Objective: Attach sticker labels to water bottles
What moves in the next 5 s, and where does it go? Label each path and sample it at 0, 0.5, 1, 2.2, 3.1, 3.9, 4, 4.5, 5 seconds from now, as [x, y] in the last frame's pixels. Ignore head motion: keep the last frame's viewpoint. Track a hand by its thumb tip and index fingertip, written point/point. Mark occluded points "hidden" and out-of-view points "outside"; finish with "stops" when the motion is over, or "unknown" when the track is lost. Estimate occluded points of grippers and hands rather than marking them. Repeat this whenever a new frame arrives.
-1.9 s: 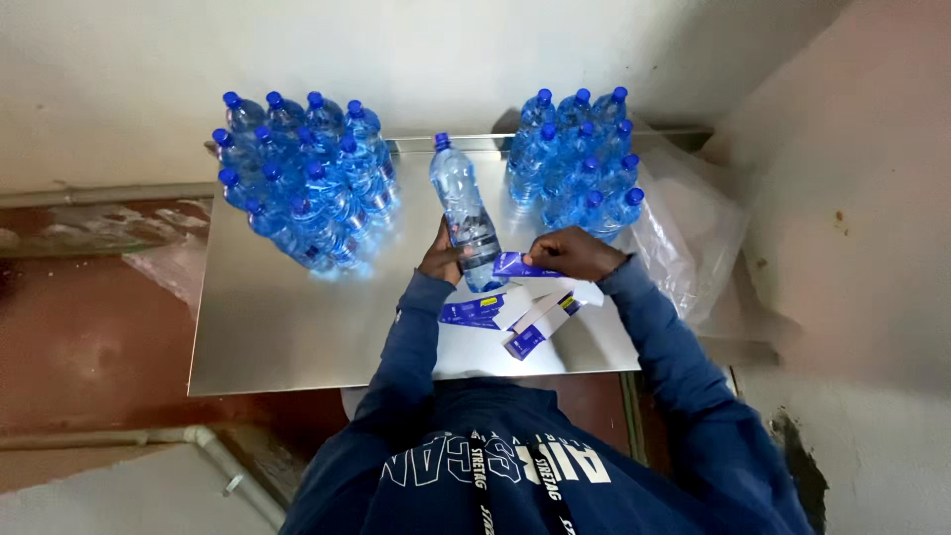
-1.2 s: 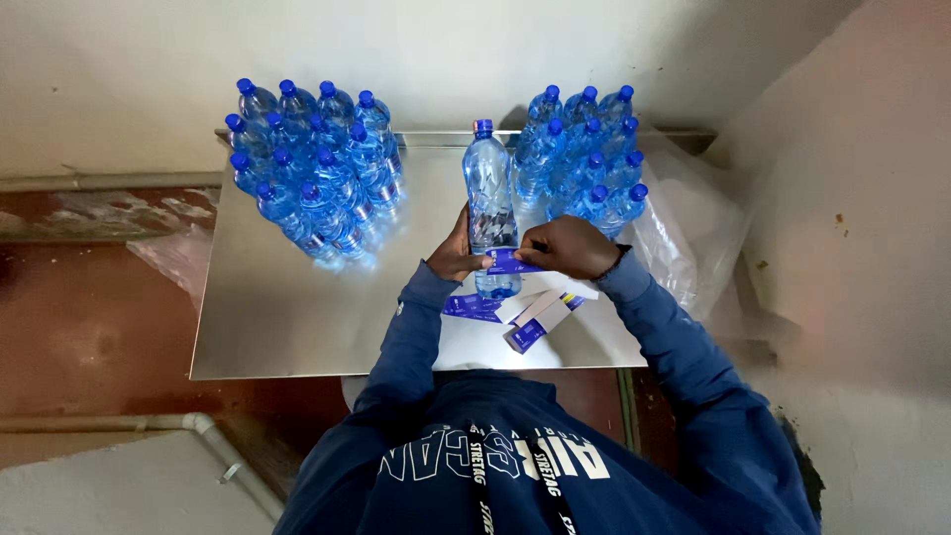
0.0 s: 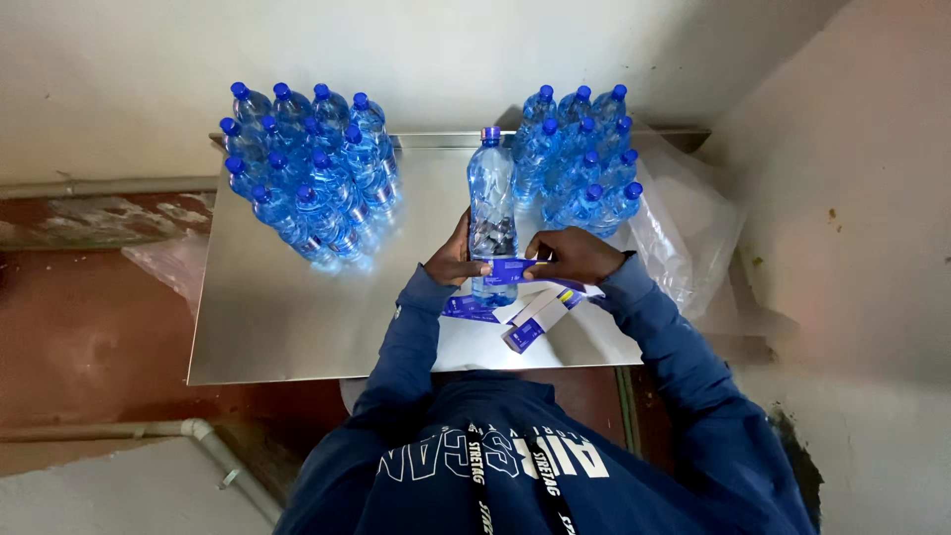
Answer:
clear water bottle with blue cap: [492, 217] [460, 212] [438, 208] [429, 194] stops
purple sticker label: [523, 270] [498, 250] [479, 235] [496, 219] [497, 223] [516, 216] [517, 217] [507, 229] [509, 220]
left hand: [497, 272]/[482, 194] [469, 258]/[443, 193] [438, 233]/[427, 192] [460, 255]/[403, 183] [460, 253]/[411, 185] [471, 256]/[407, 183] [471, 255]/[405, 183] [468, 244]/[405, 182] [465, 243]/[402, 187]
right hand: [526, 273]/[527, 257] [601, 246]/[611, 222] [485, 279]/[515, 247] [484, 227]/[524, 208] [487, 230]/[523, 217] [486, 237]/[543, 203] [484, 235]/[544, 208] [484, 231]/[538, 216] [519, 209]/[545, 207]

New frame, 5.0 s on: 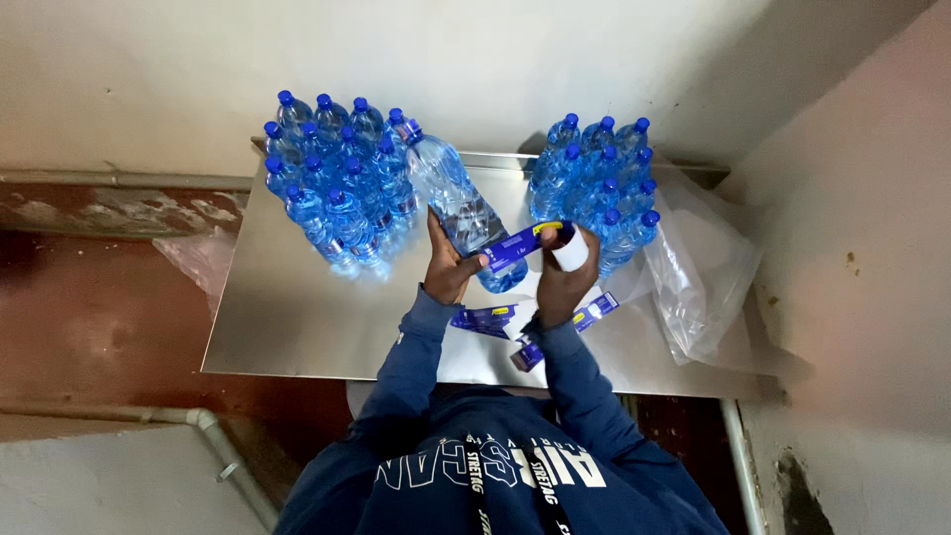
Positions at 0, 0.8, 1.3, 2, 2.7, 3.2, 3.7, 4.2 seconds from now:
clear water bottle with blue cap: [461, 210] [455, 223] [437, 242] [407, 318] [266, 201] [271, 212] stops
purple sticker label: [532, 238] [499, 251] [487, 270] [443, 350] hidden hidden hidden hidden
purple sticker label: hidden hidden hidden [490, 320] [487, 316] [471, 317] [485, 299] [493, 299]
left hand: [487, 258]/[431, 200] [447, 239]/[437, 199] [422, 213]/[391, 204] [377, 289]/[406, 280] [286, 174]/[255, 183] [424, 277]/[425, 264] [474, 278]/[480, 271] [472, 267]/[470, 267]
right hand: [543, 228]/[568, 228] [527, 251]/[560, 230] [467, 288]/[490, 239] [445, 315]/[411, 344] [470, 330]/[474, 315] [472, 290]/[475, 291] [497, 273]/[500, 277] [522, 267]/[507, 265]

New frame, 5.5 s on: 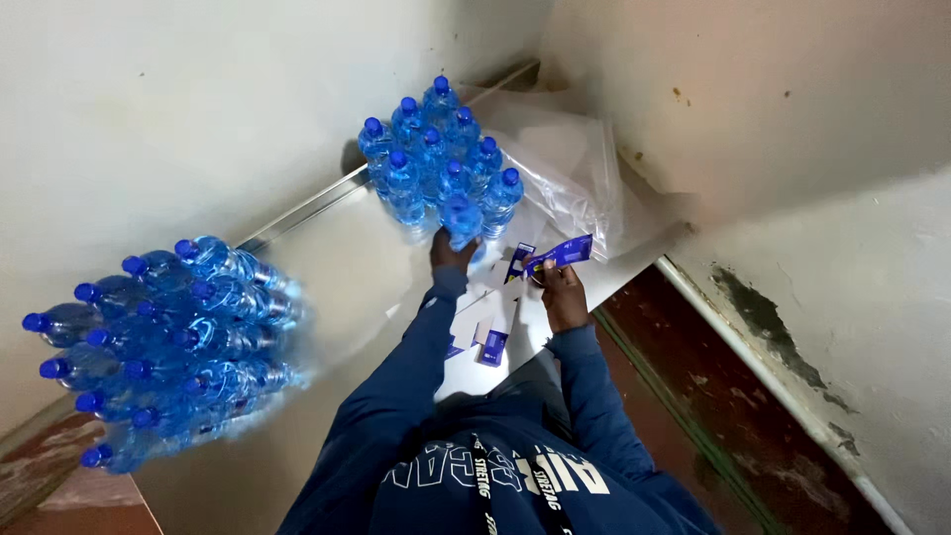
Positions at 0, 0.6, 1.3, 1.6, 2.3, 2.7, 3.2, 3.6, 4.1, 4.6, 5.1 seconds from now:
clear water bottle with blue cap: [464, 226] [382, 270] [378, 286] [383, 284] [388, 286] [349, 293] [338, 325] [351, 366] [329, 334] [232, 338] [276, 336]
purple sticker label: [553, 257] [487, 279] [442, 320] [445, 318] [454, 317] [407, 305] [393, 335] [397, 394] hidden hidden hidden
left hand: [478, 231]/[446, 221] [398, 282]/[352, 251] [413, 338]/[350, 269] [414, 337]/[355, 268] [411, 340]/[361, 270] [372, 335]/[313, 281] [327, 328]/[307, 289] [285, 378]/[325, 323] [340, 320]/[285, 317] [258, 312]/[190, 316] [369, 341]/[361, 326]
right hand: [544, 259]/[542, 253] [471, 270]/[477, 277] [436, 323]/[450, 324] [440, 322]/[449, 321] [468, 318]/[471, 310] [461, 322]/[460, 302] [379, 378]/[383, 320] [393, 397]/[362, 384] [421, 347]/[424, 353] [408, 355]/[406, 336] [418, 345]/[424, 340]

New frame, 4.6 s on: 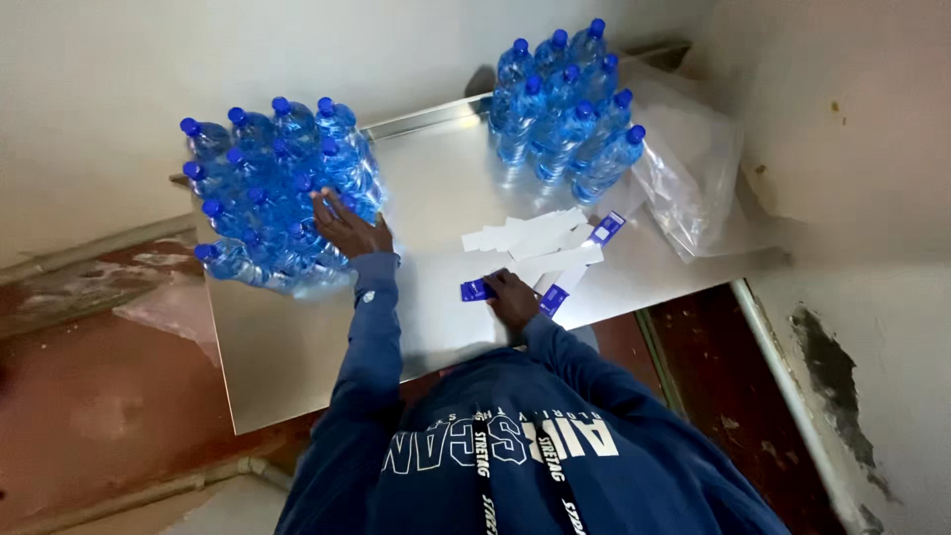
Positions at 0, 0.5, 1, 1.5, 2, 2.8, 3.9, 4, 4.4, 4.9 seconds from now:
clear water bottle with blue cap: [342, 223] [375, 233] stops
clear water bottle with blue cap: [608, 166] [608, 166] [608, 166] [608, 166] [608, 166] [608, 166] [635, 170] [635, 169] [607, 184] [529, 221]
purple sticker label: [487, 288] [493, 300] [500, 293] [512, 269] [523, 270] [522, 266] [660, 273] [666, 279] [648, 289] [570, 270]
left hand: [373, 207]/[324, 186] [456, 270]/[454, 252] [504, 265]/[501, 260] [502, 266]/[503, 262] [474, 245]/[473, 241] [459, 241]/[456, 238] [637, 206]/[603, 163] [643, 193]/[608, 157] [610, 196]/[575, 180] [533, 262]/[520, 202]
right hand: [481, 298]/[483, 281] [494, 291]/[501, 289] [501, 280]/[499, 283] [526, 254]/[517, 252] [554, 233]/[538, 240] [542, 229]/[530, 234] [649, 275]/[648, 265] [661, 278]/[657, 267] [654, 275]/[646, 273] [581, 263]/[603, 276]

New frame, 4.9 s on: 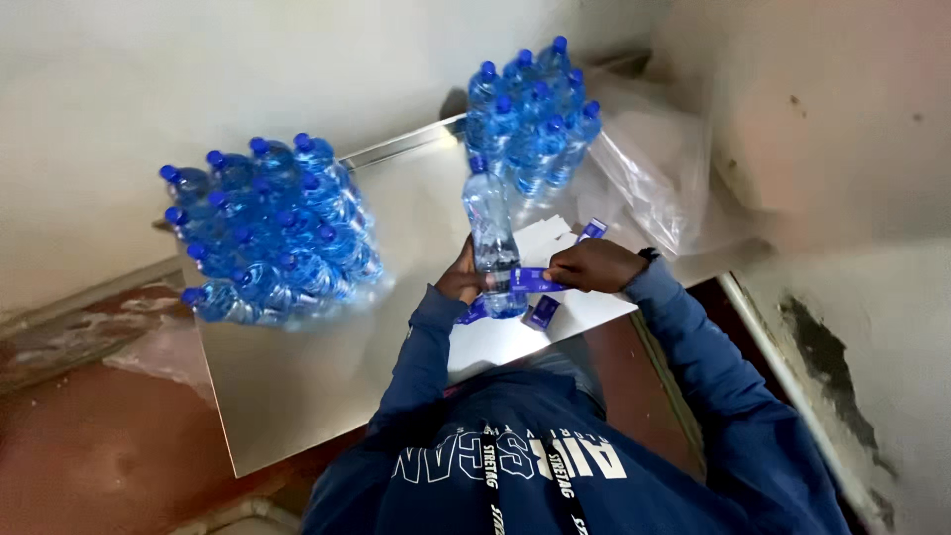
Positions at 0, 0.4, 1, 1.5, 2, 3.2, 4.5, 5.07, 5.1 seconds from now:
clear water bottle with blue cap: [492, 238] [480, 244] [485, 245] [485, 244] [456, 239] [407, 292] [273, 328] stops
purple sticker label: [536, 279] [515, 288] [516, 287] [524, 282] [488, 269] [451, 319] hidden hidden hidden
left hand: [502, 274]/[486, 219] [496, 292]/[473, 219] [496, 288]/[475, 220] [495, 288]/[474, 218] [462, 262]/[439, 218] [353, 269]/[392, 243] [411, 294]/[400, 284] [461, 287]/[464, 275] [463, 288]/[466, 276]
right hand: [545, 272]/[567, 282] [521, 277]/[539, 284] [520, 276]/[530, 284] [529, 279]/[532, 272] [543, 269]/[541, 253] [442, 317]/[426, 295] [476, 307]/[484, 304] [488, 282]/[487, 286] [488, 281]/[488, 283]

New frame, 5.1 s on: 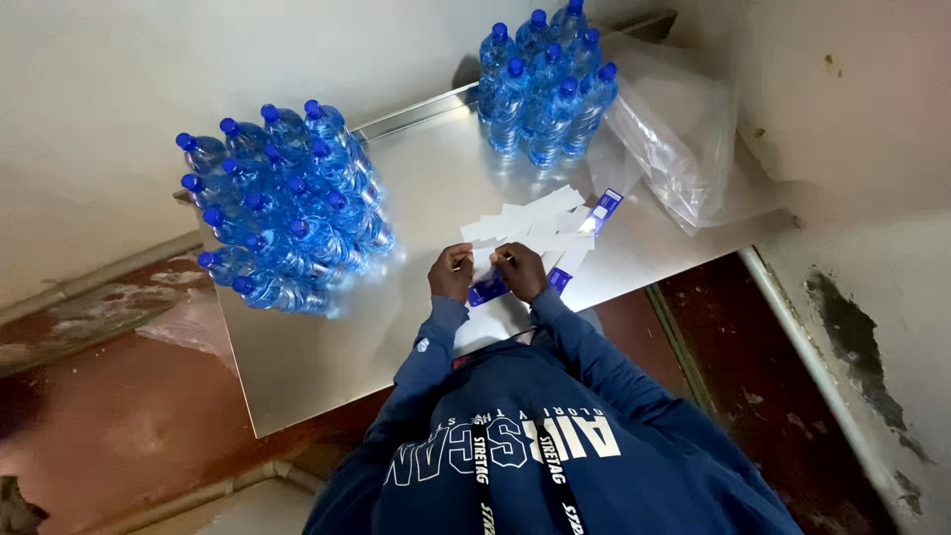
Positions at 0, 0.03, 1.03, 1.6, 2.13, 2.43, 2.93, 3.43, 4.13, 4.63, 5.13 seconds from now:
clear water bottle with blue cap: [553, 125] [553, 125] [553, 125] [553, 125] [528, 127] [482, 199] [470, 212] [471, 213] [479, 215] [432, 210] [401, 219]
purple sticker label: [486, 273] [486, 274] [562, 222] [567, 216] [609, 201] [545, 238] [518, 258] [516, 258] [523, 258] [488, 224] [463, 228]
white backing paper strip: [483, 262] [485, 262] [452, 225] hidden hidden hidden hidden hidden hidden hidden hidden
left hand: [466, 255]/[469, 243] [468, 256]/[471, 244] [414, 230]/[413, 223] [552, 152]/[530, 145] [543, 143]/[520, 145] [470, 192]/[493, 184] [488, 264]/[461, 192] [489, 266]/[462, 192] [490, 266]/[468, 195] [444, 223]/[434, 185] [405, 236]/[428, 188]
right hand: [492, 250]/[492, 254] [493, 248]/[493, 251] [589, 196]/[587, 189] [571, 202]/[573, 202] [603, 207]/[604, 201] [546, 230]/[551, 243] [517, 252]/[537, 258] [514, 254]/[531, 259] [527, 251]/[530, 253] [495, 251]/[497, 221] [481, 241]/[470, 231]

